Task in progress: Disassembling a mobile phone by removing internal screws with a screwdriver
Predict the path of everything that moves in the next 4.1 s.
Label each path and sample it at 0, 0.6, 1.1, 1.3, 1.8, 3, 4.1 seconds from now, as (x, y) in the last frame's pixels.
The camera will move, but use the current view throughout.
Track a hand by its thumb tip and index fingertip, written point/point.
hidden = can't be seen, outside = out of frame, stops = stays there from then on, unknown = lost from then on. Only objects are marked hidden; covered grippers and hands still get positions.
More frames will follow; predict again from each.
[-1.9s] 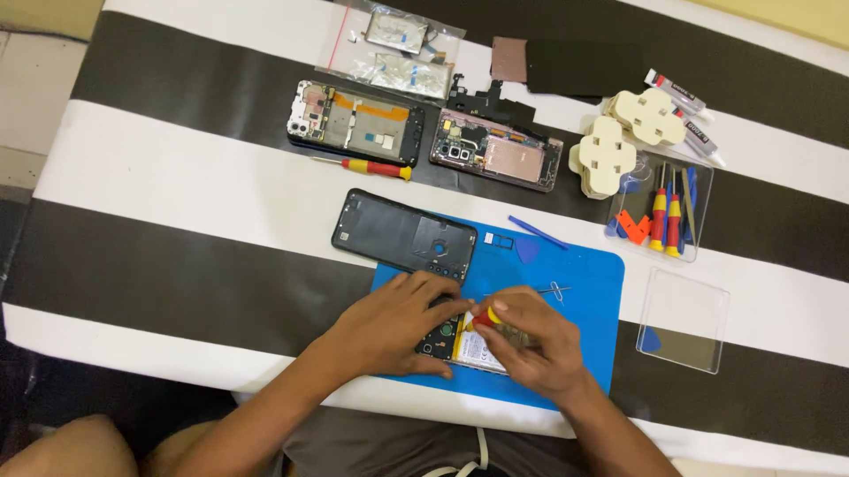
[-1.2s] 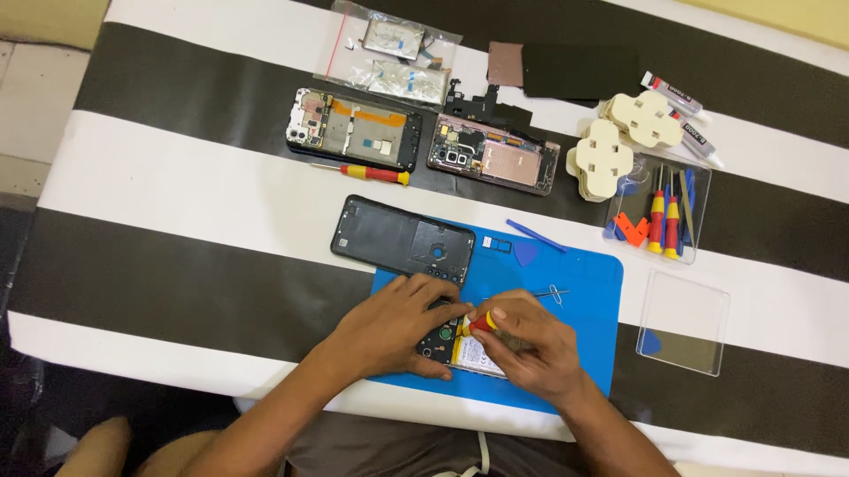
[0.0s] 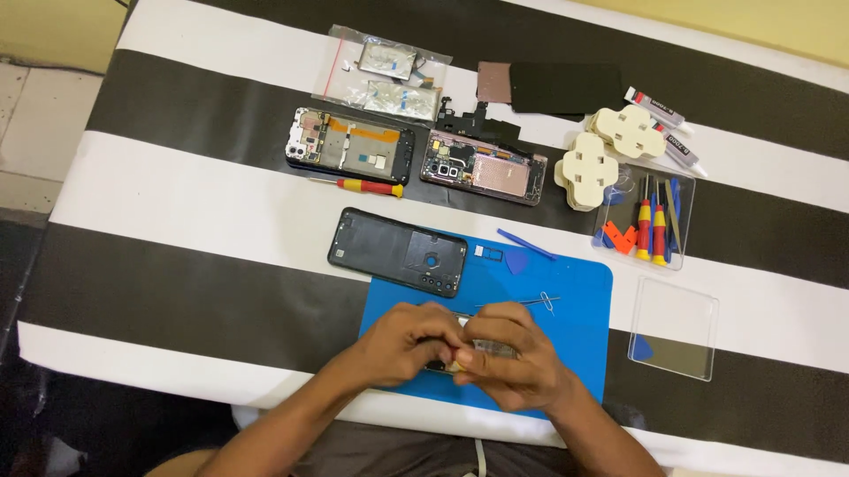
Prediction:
red and yellow screwdriver: (455, 364) (460, 349) (459, 352) (461, 350) (461, 347) (456, 347) (447, 330)
metal tweezers: (528, 301) (528, 301) (528, 301) (528, 301) (528, 301) (528, 301) (485, 323)
left hand: (450, 353)/(461, 352) (454, 345)/(467, 340) (457, 377)/(458, 335) (453, 339)/(469, 336) (463, 359)/(462, 336) (448, 352)/(454, 336) (448, 347)/(448, 335)
right hand: (458, 370)/(463, 354) (460, 361)/(466, 350) (453, 381)/(470, 350) (459, 364)/(470, 349) (464, 357)/(472, 341) (458, 355)/(454, 335) (495, 349)/(483, 333)

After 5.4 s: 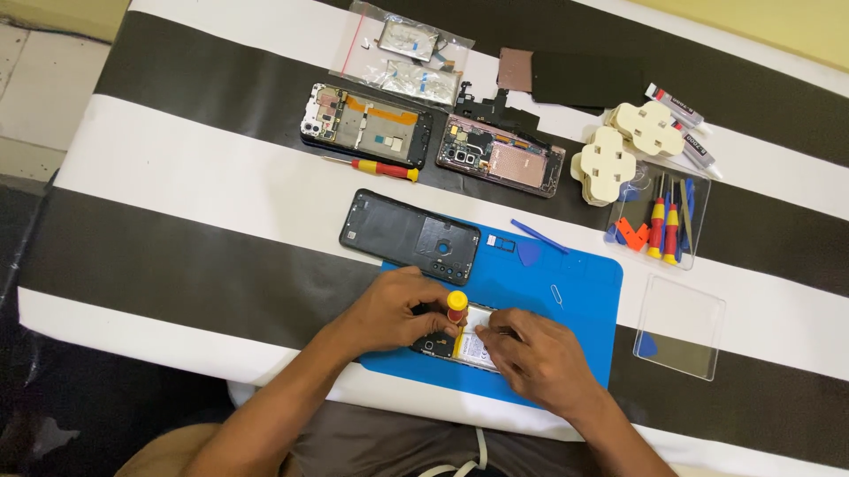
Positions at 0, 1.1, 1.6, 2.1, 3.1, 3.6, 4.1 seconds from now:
red and yellow screwdriver: (455, 313) (448, 299) stops
metal tweezers: (488, 329) (499, 310) (530, 285) (477, 340) stops
left hand: (459, 330)/(458, 318) (452, 318)/(456, 302) (457, 307)/(452, 297) (455, 315)/(452, 302) stops
right hand: (484, 344)/(480, 331) (503, 334)/(497, 315) (535, 294)/(530, 279) (481, 351)/(477, 331) stops

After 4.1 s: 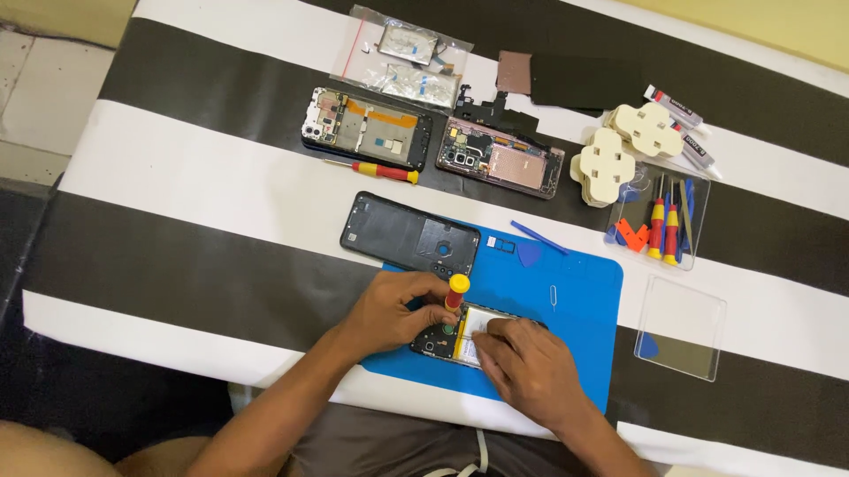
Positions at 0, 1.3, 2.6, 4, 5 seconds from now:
red and yellow screwdriver: (454, 298) (456, 301) (509, 325) (511, 330) (700, 314)
metal tweezers: (474, 338) (468, 321) (546, 275) stops
left hand: (455, 318)/(455, 301) (457, 318)/(452, 308) (449, 336)/(457, 287) (447, 337)/(458, 300) (582, 263)/(593, 254)
right hand: (475, 353)/(479, 335) (473, 339)/(477, 331) (496, 332)/(519, 287) (503, 338)/(526, 301) (739, 313)/(791, 299)

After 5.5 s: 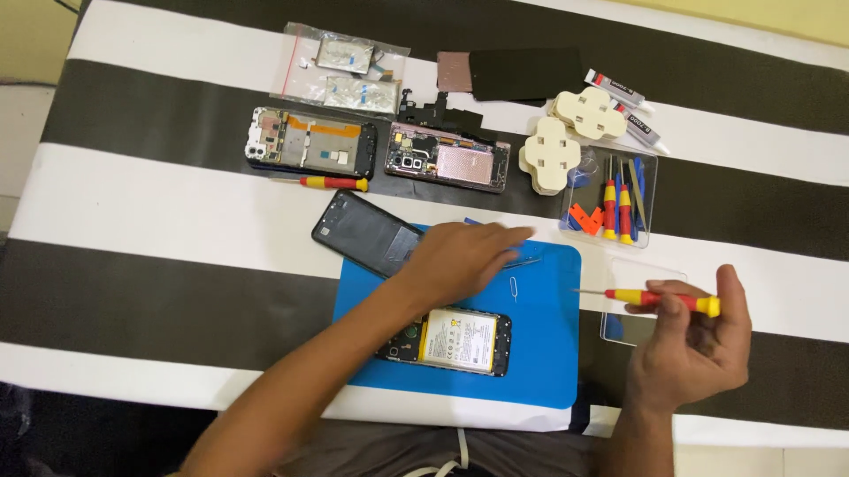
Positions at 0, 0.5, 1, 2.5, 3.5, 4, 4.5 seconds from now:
red and yellow screwdriver: (645, 298) (350, 346) (314, 353) (362, 371) (349, 381) (338, 385) (328, 326)
left hand: (511, 256)/(528, 231) (406, 378)/(404, 302) (406, 378)/(406, 310) (407, 376)/(413, 307) (406, 376)/(414, 306) (402, 383)/(415, 308) (388, 371)/(408, 308)
right hand: (673, 289)/(727, 268) (467, 326)/(476, 305) (474, 324)/(494, 296) (433, 362)/(445, 329) (423, 374)/(416, 358) (417, 386)/(413, 359) (523, 281)/(540, 246)

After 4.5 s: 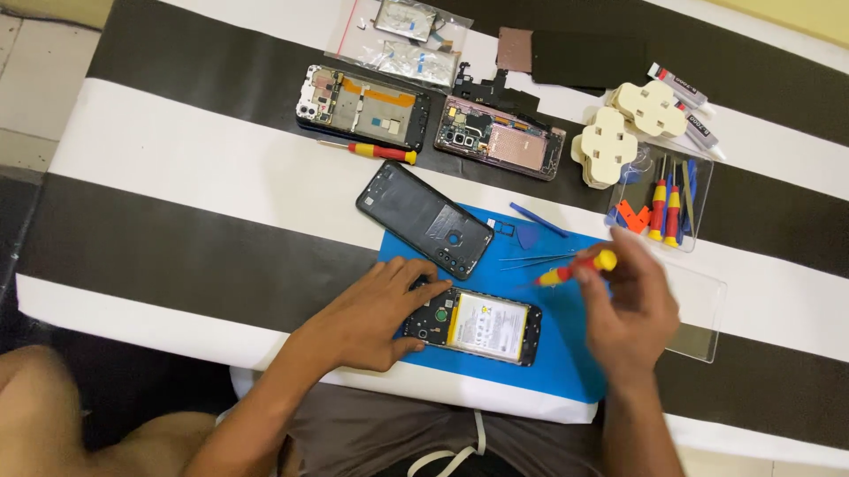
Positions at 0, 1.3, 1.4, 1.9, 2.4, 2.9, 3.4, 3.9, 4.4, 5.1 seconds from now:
red and yellow screwdriver: (565, 273) (563, 269) (563, 269) (593, 306) stops
metal tweezers: (537, 260) (537, 260) (537, 260) (537, 260) (527, 276) (479, 287) stops
left hand: (422, 347)/(448, 287) (443, 351)/(445, 290) (443, 351)/(447, 286) (442, 353)/(452, 283) (445, 349)/(451, 285) (445, 346)/(448, 287) (444, 346)/(447, 288) stops
right hand: (577, 271)/(601, 238) (578, 259)/(587, 234) (577, 256)/(586, 232) (584, 283)/(587, 263) (547, 284)/(541, 277) (495, 290)/(487, 289) (493, 295)/(486, 294) (498, 295)/(492, 292) (495, 306)/(498, 294) (495, 305)/(495, 297)

